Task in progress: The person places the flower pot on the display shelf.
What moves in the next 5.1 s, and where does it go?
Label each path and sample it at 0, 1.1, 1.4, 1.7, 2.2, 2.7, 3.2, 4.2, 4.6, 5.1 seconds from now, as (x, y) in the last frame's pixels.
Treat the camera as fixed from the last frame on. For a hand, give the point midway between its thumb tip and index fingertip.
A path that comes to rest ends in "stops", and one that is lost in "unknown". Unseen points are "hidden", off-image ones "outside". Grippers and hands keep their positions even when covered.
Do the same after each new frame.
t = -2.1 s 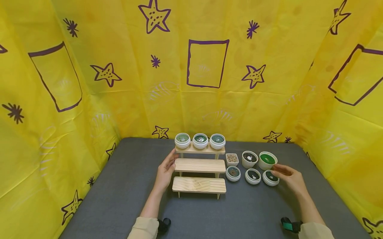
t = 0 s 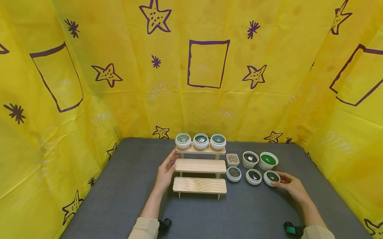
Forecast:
small round white pot with dark green inside: (272, 178) (274, 175) (273, 173) (271, 170) (257, 164) (242, 163) (223, 164) (190, 163) (184, 163) (184, 162)
right hand: (273, 179) (276, 176) (275, 173) (273, 170) (259, 164) (243, 163) (222, 164) (187, 162) (182, 163) (181, 162)

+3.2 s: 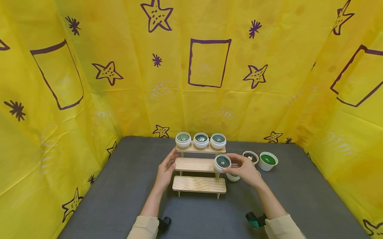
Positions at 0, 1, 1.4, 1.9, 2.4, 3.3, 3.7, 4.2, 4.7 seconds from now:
small round white pot with dark green inside: (223, 163) (190, 162) (184, 162) stops
right hand: (222, 164) (187, 161) (182, 162) (181, 161) (181, 161) (182, 160) (187, 160) (199, 161) (213, 161)

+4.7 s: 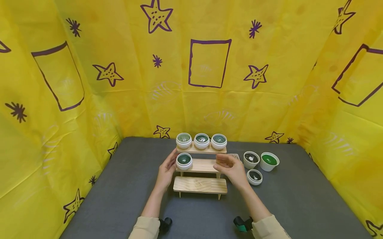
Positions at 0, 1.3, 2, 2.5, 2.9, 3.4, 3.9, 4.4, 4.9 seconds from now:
right hand: (214, 162) (252, 166) (256, 172) (255, 175) (255, 178) (255, 178) (255, 178) (255, 175) (254, 170)

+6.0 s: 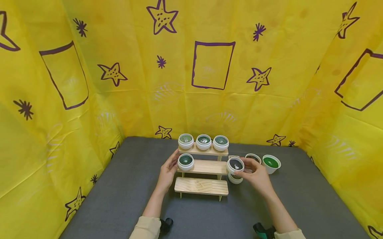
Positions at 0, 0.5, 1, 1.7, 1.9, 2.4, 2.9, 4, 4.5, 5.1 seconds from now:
small round white pot with black inside: (235, 166) (220, 165) (209, 163) (204, 162) stops
right hand: (235, 167) (220, 167) (209, 164) (203, 162) (203, 163) (203, 163) (204, 162) (227, 165) (237, 167) (239, 171)

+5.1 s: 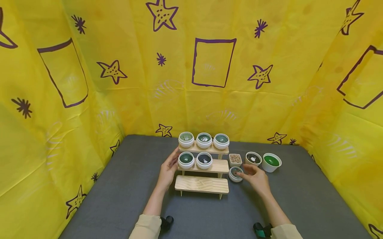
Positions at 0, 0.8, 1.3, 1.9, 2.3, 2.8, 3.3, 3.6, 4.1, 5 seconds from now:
small round white pot with teal and brown inside: (236, 174) (236, 174) (236, 174) (236, 175) (237, 174) (237, 173) (240, 169) (242, 164) (239, 162) (225, 163)
right hand: (239, 170) (237, 174) (236, 174) (236, 175) (236, 175) (237, 173) (240, 169) (242, 165) (239, 162) (224, 163)

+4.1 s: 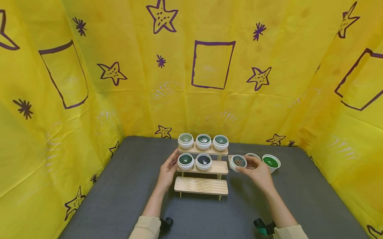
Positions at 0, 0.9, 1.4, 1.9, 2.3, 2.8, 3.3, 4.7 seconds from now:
small round white pot with teal and brown inside: (238, 163) (224, 164) stops
right hand: (239, 163) (223, 164) (221, 164) (221, 164) (221, 164) (231, 163) (246, 163) (278, 163)

